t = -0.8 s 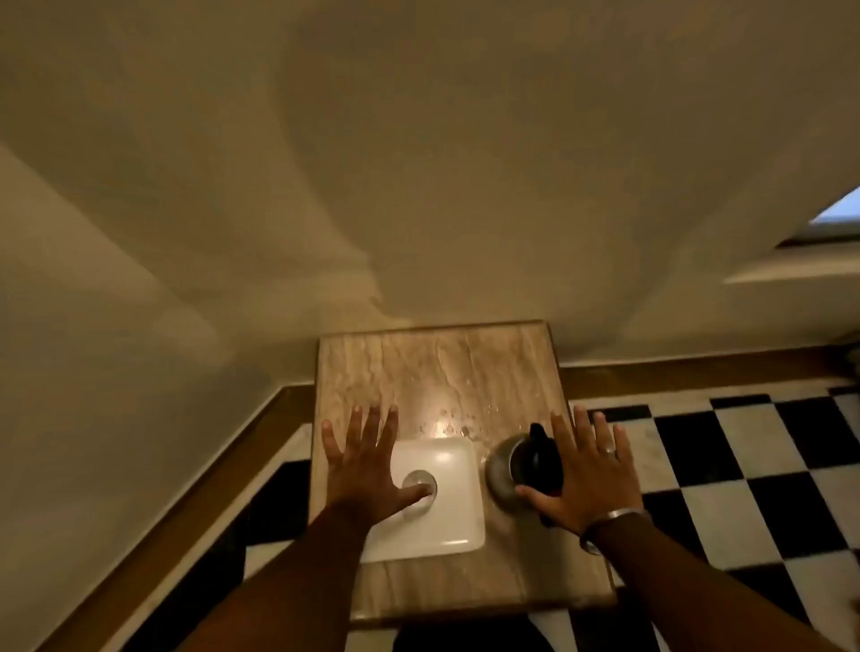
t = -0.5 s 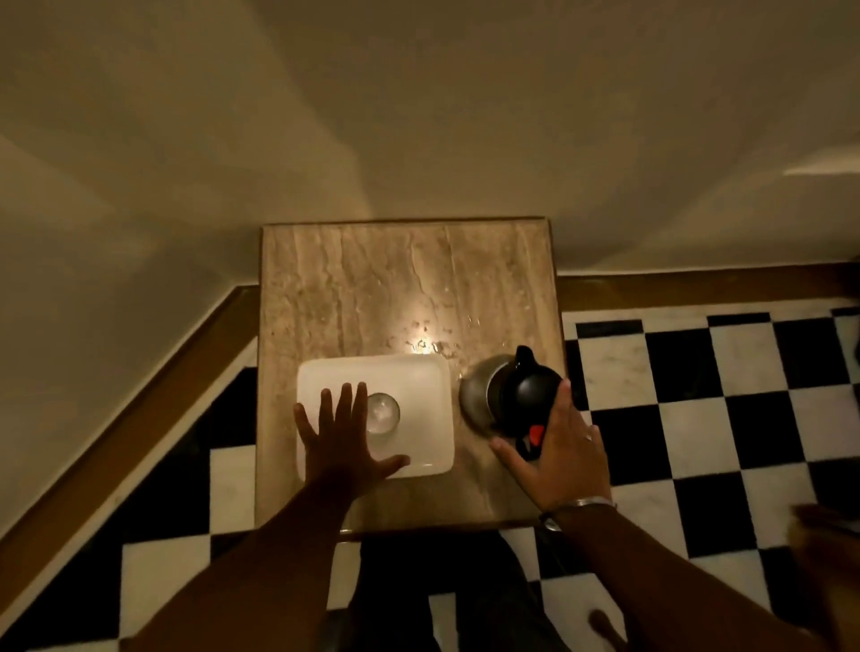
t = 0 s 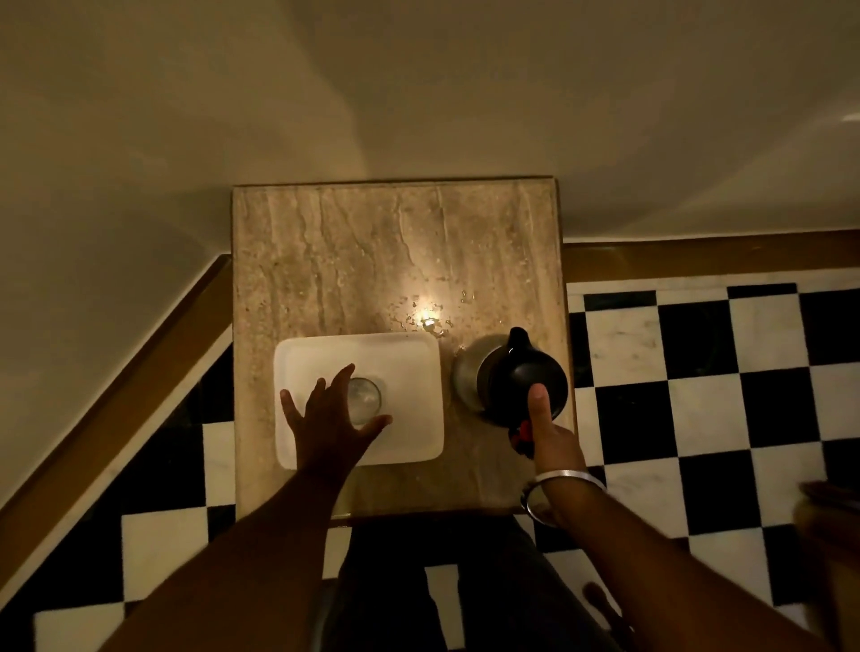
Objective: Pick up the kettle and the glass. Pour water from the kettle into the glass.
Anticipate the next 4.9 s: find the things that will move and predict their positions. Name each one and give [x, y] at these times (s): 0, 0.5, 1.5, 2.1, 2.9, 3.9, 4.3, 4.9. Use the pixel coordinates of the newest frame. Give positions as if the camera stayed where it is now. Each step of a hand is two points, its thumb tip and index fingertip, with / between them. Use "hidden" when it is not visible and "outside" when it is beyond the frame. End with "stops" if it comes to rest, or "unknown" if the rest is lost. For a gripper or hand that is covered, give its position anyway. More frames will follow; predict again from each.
small clear drinking glass: [361, 399] [370, 393] [272, 397] [54, 422] hidden hidden hidden hidden
steel kettle with black lid: [509, 382] [498, 369] [652, 644] hidden hidden hidden hidden hidden
left hand: [392, 419]/[349, 368] [397, 407]/[355, 363] [353, 432]/[254, 318] [239, 489]/outside unknown
right hand: [535, 388]/[510, 431] [527, 368]/[506, 419] unknown

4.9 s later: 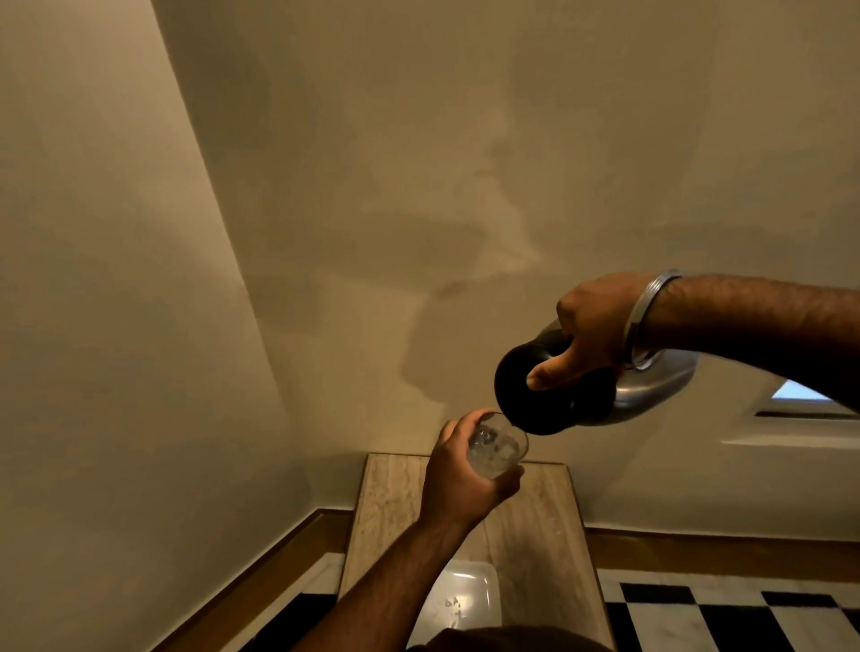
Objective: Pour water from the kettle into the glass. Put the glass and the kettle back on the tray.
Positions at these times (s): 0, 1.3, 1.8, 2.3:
small clear drinking glass: [496, 446] [438, 555] [442, 596] [447, 603]
steel kettle with black lid: [591, 376] [555, 554] [557, 595] [553, 596]
left hand: [528, 468]/[496, 408] [458, 581]/[431, 535] [457, 618]/[433, 576] [462, 626]/[439, 585]
right hand: [527, 387]/[590, 355] [607, 531]/[569, 570] [600, 603]/[568, 618] [602, 617]/[562, 640]

